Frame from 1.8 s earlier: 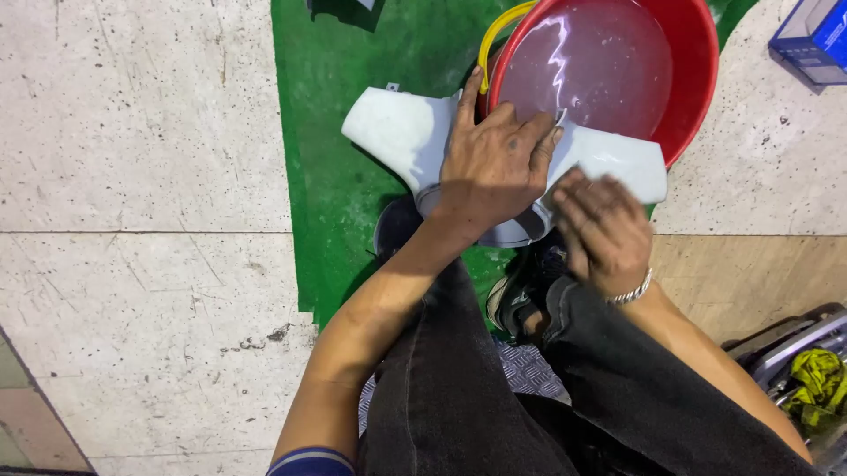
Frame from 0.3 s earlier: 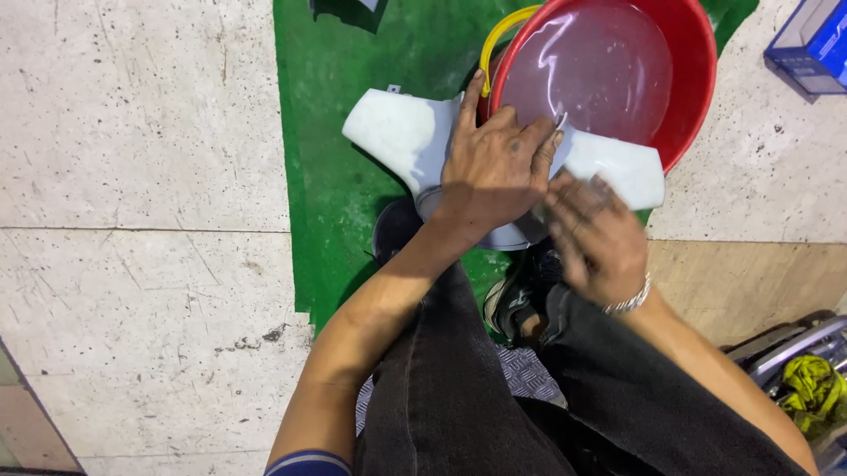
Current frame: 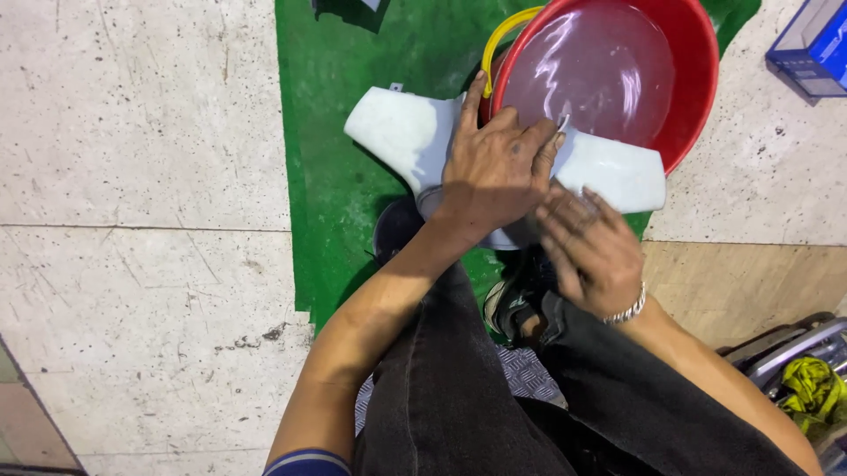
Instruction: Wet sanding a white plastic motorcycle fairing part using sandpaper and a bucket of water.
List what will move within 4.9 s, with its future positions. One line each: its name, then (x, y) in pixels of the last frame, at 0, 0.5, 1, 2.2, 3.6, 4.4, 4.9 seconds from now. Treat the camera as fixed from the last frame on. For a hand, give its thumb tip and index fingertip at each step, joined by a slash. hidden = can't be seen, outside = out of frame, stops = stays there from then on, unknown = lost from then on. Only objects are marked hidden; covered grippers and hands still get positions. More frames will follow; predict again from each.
white plastic motorcycle fairing: (504, 167) (502, 169) (504, 170) (507, 172) (524, 179) (519, 179) (517, 178)
small gray sandpaper piece: (545, 212) (552, 195) (578, 160) (559, 208) (576, 217) (587, 223) (580, 209)
left hand: (562, 140)/(551, 124) (560, 140)/(552, 123) (559, 142)/(551, 123) (561, 140)/(554, 125) (574, 145)/(557, 145) stops
right hand: (546, 238)/(541, 218) (550, 222)/(543, 200) (582, 180)/(570, 167) (552, 244)/(548, 222) (551, 275)/(557, 227) (553, 288)/(562, 232) (540, 283)/(554, 222)

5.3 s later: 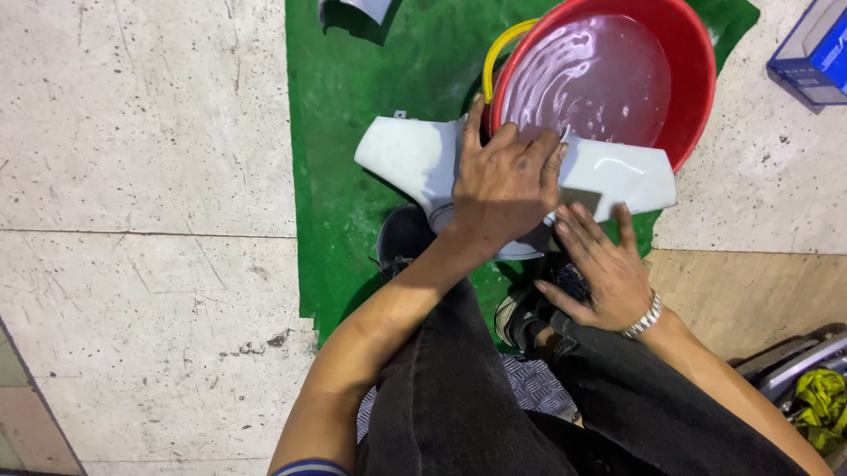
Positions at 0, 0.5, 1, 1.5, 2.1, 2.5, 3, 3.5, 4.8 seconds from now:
small gray sandpaper piece: (576, 210) (573, 204) (585, 219) (577, 203) (584, 219) (585, 212) (575, 201) (581, 206) (596, 207)
right hand: (536, 285)/(552, 222) (534, 285)/(549, 219) (551, 293)/(558, 236) (543, 288)/(552, 222) (559, 294)/(562, 239) (554, 290)/(561, 232) (539, 286)/(547, 227) (543, 293)/(557, 229) (537, 277)/(560, 216)

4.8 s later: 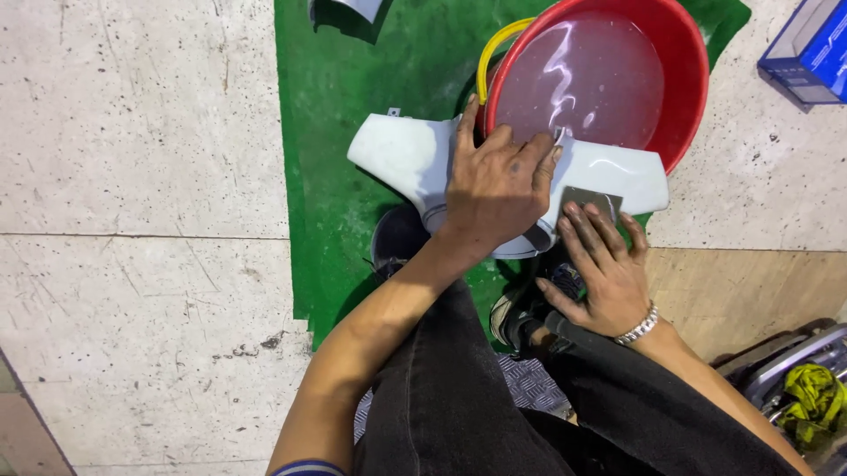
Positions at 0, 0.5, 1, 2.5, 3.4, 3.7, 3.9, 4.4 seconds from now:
small gray sandpaper piece: (590, 209) (581, 202) (573, 190) (566, 166) (567, 193) (561, 186) (563, 200) (581, 195)
right hand: (532, 280)/(555, 219) (528, 278)/(550, 216) (522, 279)/(541, 212) (529, 263)/(538, 196) (535, 282)/(553, 227) (531, 277)/(545, 219) (545, 267)/(553, 225) (611, 223)/(601, 208)

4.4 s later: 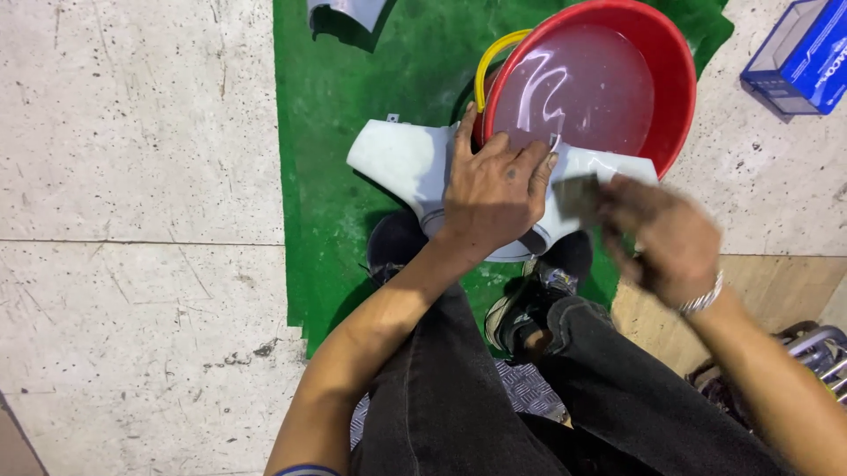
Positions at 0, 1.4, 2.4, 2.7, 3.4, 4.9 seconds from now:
small gray sandpaper piece: (578, 198) (551, 238) (548, 249) (548, 252) (559, 221) (568, 176)
right hand: (608, 226)/(598, 211) (556, 253)/(545, 225) (561, 265)/(546, 237) (562, 268)/(546, 247) (567, 236)/(558, 217) (557, 214)/(549, 200)

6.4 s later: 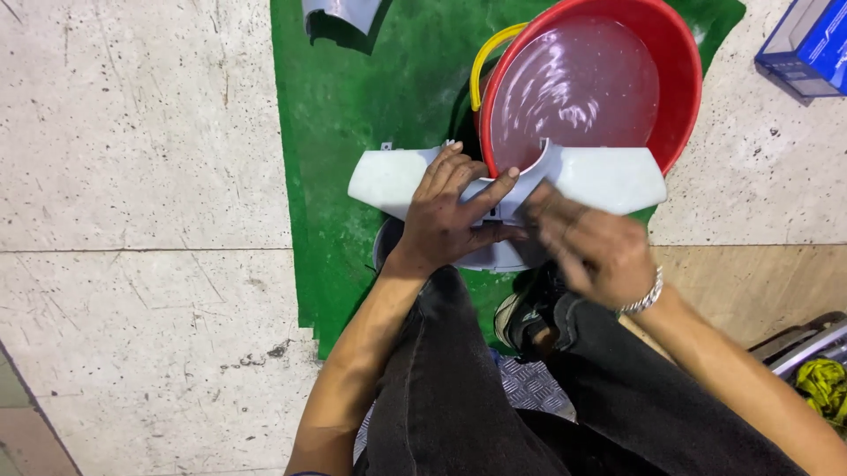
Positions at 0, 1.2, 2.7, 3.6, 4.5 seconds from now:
small gray sandpaper piece: (535, 205) (552, 177) (527, 208) (560, 181) (538, 212)
right hand: (550, 235)/(546, 227) (556, 193)/(548, 185) (522, 235)/(512, 222) (557, 203)/(548, 185) (532, 249)/(521, 231)

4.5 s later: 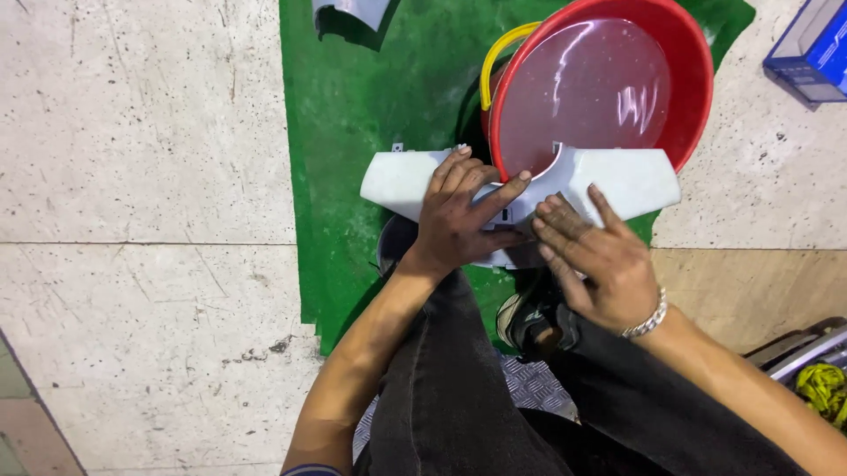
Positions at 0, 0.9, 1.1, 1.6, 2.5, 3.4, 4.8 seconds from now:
small gray sandpaper piece: (548, 213) (566, 181) (545, 208) (550, 212) (550, 214) (567, 184) hidden
right hand: (541, 250)/(530, 232) (568, 204)/(558, 187) (544, 232)/(531, 216) (543, 243)/(531, 223) (545, 243)/(537, 229) (564, 208)/(555, 196) (620, 106)/(596, 62)

